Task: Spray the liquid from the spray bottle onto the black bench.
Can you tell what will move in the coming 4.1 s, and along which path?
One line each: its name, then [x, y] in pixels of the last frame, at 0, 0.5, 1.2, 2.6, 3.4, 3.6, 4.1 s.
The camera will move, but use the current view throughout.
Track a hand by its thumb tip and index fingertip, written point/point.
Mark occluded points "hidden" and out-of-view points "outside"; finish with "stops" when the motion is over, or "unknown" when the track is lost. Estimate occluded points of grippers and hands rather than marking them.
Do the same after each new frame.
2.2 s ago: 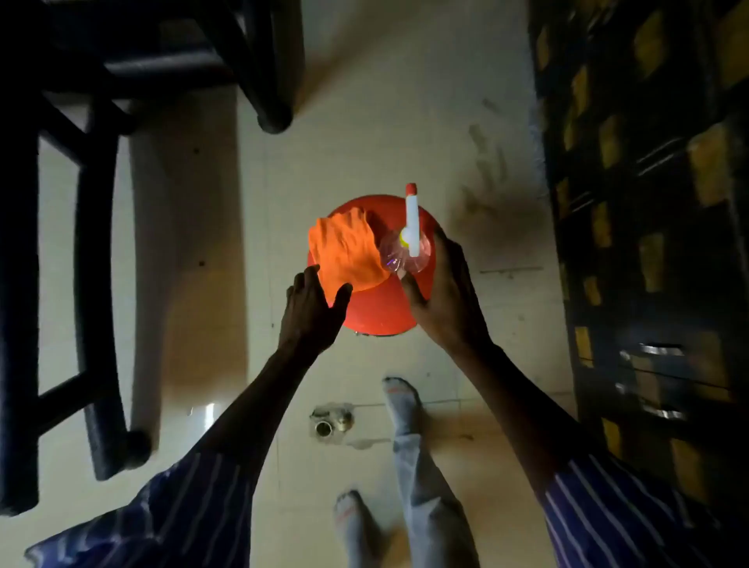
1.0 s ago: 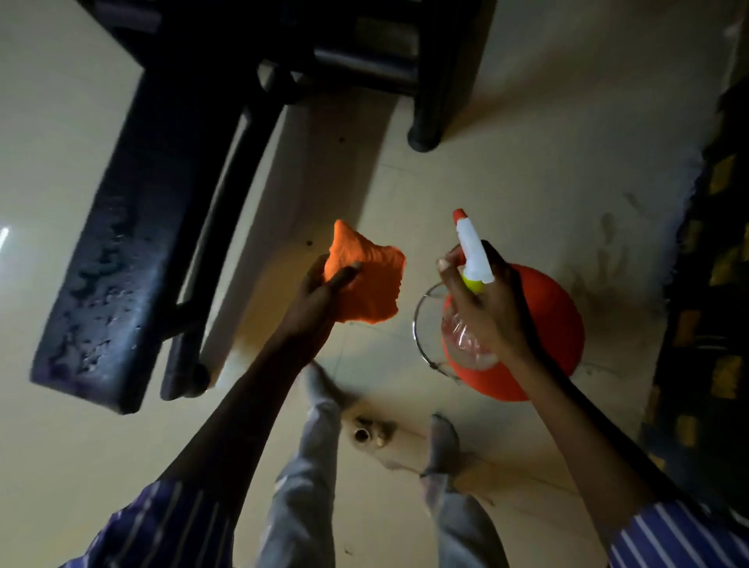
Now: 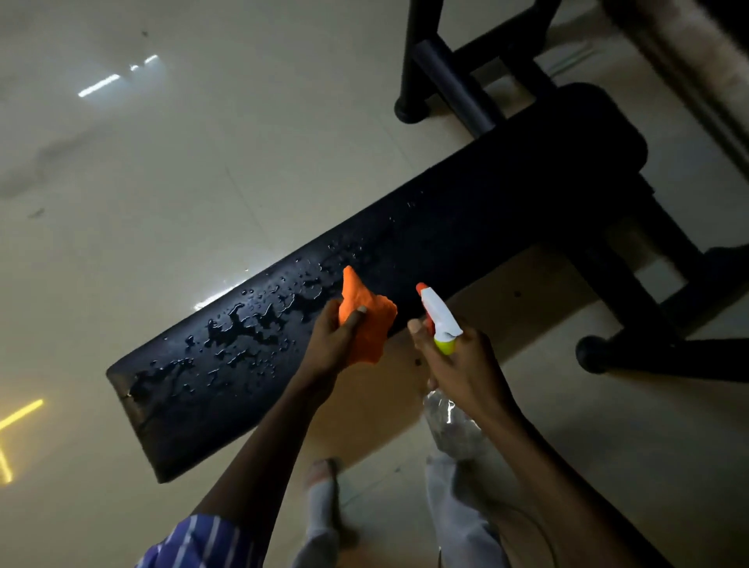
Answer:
orange towel: [365, 316] [408, 255] stops
clear spray bottle with white and red nozzle: [448, 376] [474, 315] [391, 362] [260, 437] [234, 503] [258, 503] [337, 454]
left hand: [363, 303]/[358, 300] [388, 264]/[375, 250] [327, 359]/[292, 324] [221, 410]/[183, 386] [195, 450]/[155, 427] [209, 443]/[170, 420] [283, 397]/[246, 369]
right hand: [415, 322]/[426, 336] [435, 269]/[451, 299] [344, 319]/[350, 300] [194, 408]/[234, 402] [176, 482]/[214, 486] [206, 467]/[235, 492] [287, 412]/[316, 431]

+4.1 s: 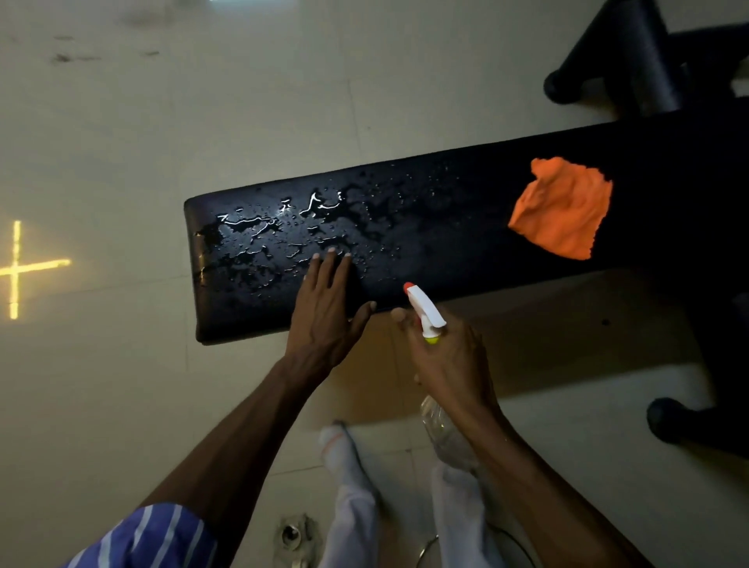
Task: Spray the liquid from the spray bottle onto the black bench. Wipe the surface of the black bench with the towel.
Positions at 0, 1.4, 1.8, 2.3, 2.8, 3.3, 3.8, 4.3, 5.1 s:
orange towel: [562, 207] [555, 203] [501, 224] [516, 222] [489, 211] [468, 183] [476, 192] [455, 204] [422, 188]
clear spray bottle with white and red nozzle: [442, 377] [614, 220] [573, 192] [603, 200] stops
left hand: [373, 299]/[342, 253] [559, 193]/[548, 192] [506, 219]/[498, 198] [508, 207]/[513, 194] [429, 231]/[419, 220] [402, 225]/[392, 205] [389, 222]/[369, 188] [372, 231]/[356, 195] [346, 231]/[331, 197]
right hand: [395, 306]/[421, 341] [675, 145]/[675, 157] [599, 137]/[614, 135] [582, 214]/[563, 234] [513, 188]/[504, 184] [471, 177]/[474, 181] [451, 182]/[452, 147] [433, 197]/[434, 161] [399, 181]/[395, 153]

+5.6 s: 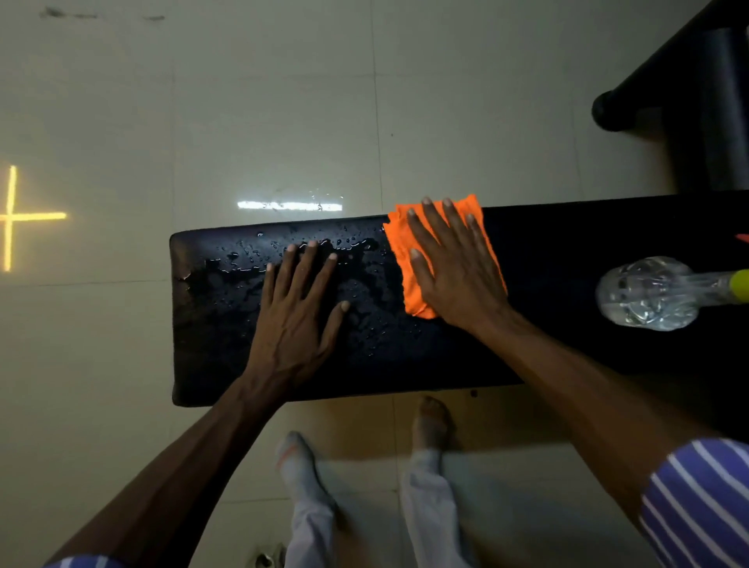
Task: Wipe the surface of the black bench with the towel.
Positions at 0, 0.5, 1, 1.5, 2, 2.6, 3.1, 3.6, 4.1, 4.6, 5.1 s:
orange towel: [444, 255] [411, 255] [379, 256] [354, 246] [316, 255] [273, 273] [263, 271] [271, 270] [229, 260] [205, 265] [195, 289]
left hand: [343, 300]/[327, 253] [323, 304]/[308, 256] [285, 305]/[266, 260] [259, 307]/[242, 265] [241, 324]/[220, 278] [220, 336]/[204, 295] [206, 332]/[193, 294] [300, 268]/[278, 229] [250, 242]/[219, 213] [217, 249]/[184, 222] [210, 291]/[173, 263]
right hand: [417, 250]/[415, 209] [391, 249]/[384, 210] [358, 245]/[353, 208] [325, 225]/[328, 194] [276, 237]/[285, 201] [237, 274]/[236, 230] [239, 269]/[234, 222] [328, 250]/[328, 212] [323, 258]/[313, 216] [292, 268]/[281, 229] [294, 269]/[281, 228]

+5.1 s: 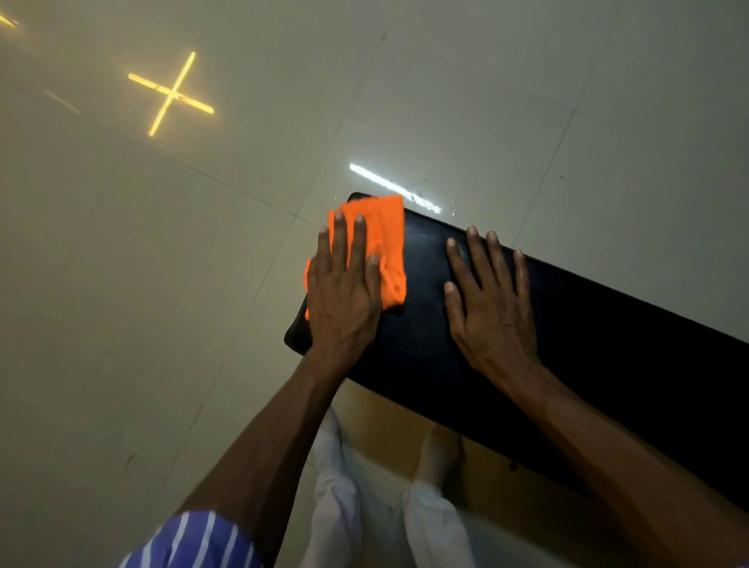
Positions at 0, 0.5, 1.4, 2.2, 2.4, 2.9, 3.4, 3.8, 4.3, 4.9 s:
orange towel: [357, 255] [347, 291] [358, 347] [387, 355] [384, 357] [398, 353] [447, 378] [458, 381] [487, 399] [582, 411]
left hand: [369, 263]/[351, 223] [356, 297]/[336, 259] [376, 354]/[351, 319] [411, 357]/[392, 315] [390, 364]/[374, 317] [351, 338]/[349, 293] [391, 343]/[401, 295] [390, 341]/[401, 295] [423, 356]/[437, 308] [468, 371]/[486, 322]
right hand: [454, 281]/[461, 237] [453, 282]/[460, 238] [452, 284]/[459, 239] [455, 283]/[461, 243] [453, 306]/[463, 269] [361, 343]/[387, 304] [427, 373]/[454, 336] [437, 372]/[473, 339] [473, 398]/[501, 359] [577, 403]/[616, 373]

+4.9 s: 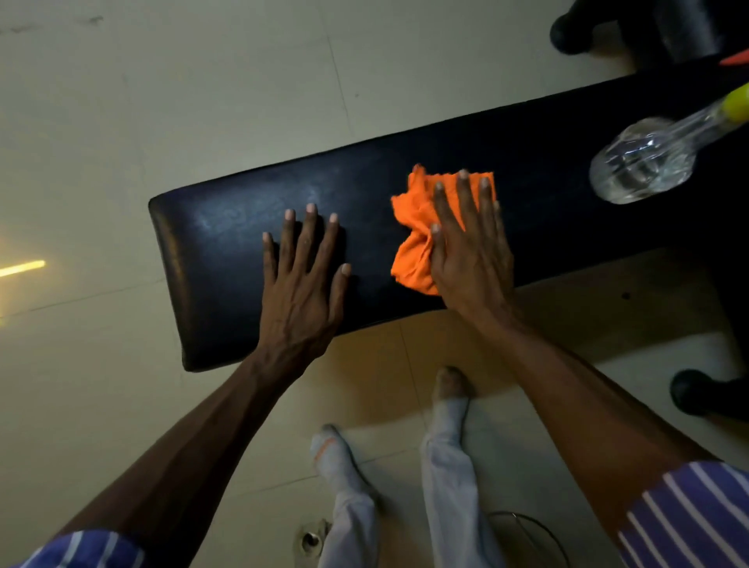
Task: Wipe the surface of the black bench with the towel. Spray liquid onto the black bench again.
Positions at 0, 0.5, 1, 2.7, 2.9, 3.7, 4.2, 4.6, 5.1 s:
orange towel: [444, 230] [482, 219] [507, 195] [464, 256] [497, 209] [479, 221] [463, 227] stops
clear spray bottle with white and red nozzle: [681, 138] [681, 138] [681, 138] [681, 138] [681, 138] [681, 138] [681, 138] [704, 119] [747, 249]
left hand: [341, 265]/[326, 218] [398, 241]/[386, 194] [439, 221]/[428, 175] [418, 223]/[408, 182] [405, 229]/[395, 186] [525, 224]/[522, 185] [598, 222]/[571, 190] [593, 223]/[568, 186] [591, 222]/[566, 179]
right hand: [435, 225]/[443, 183] [485, 210]/[507, 173] [520, 177]/[542, 141] [483, 248]/[492, 205] [505, 197]/[521, 161] [645, 196]/[626, 202] [700, 115]/[748, 56] outside/[707, 38] [744, 139]/[708, 219]

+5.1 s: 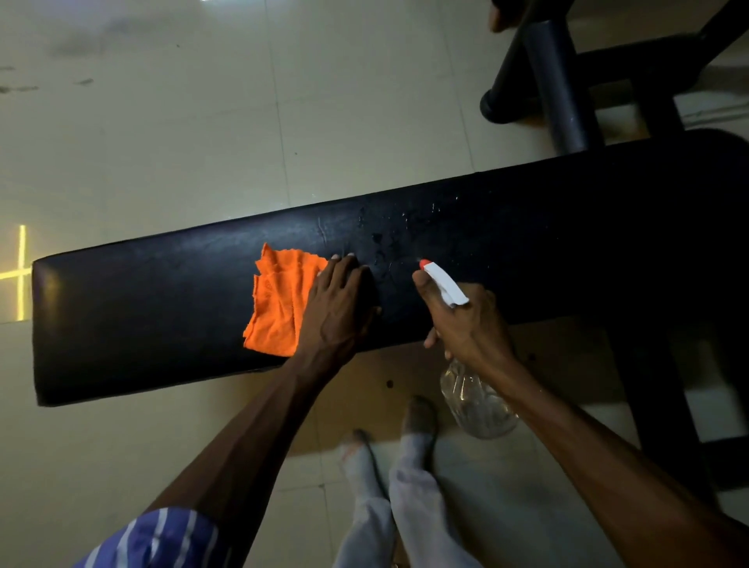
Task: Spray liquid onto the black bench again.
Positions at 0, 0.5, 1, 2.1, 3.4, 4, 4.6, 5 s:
clear spray bottle with white and red nozzle: [467, 355] [487, 362] [567, 344] outside [584, 411] [483, 398] [197, 235] [172, 243]
left hand: [377, 310]/[364, 270] [399, 306]/[380, 262] [475, 282]/[451, 234] [653, 267]/[646, 212] [465, 320]/[447, 272] [392, 316]/[378, 272] [234, 329]/[212, 290] [227, 330]/[207, 294]
right hand: [418, 272]/[433, 325] [442, 269]/[440, 306] [532, 242]/[535, 307] outside [557, 325]/[555, 379] [438, 316]/[447, 363] [135, 216]/[173, 198] [105, 242]/[141, 207]

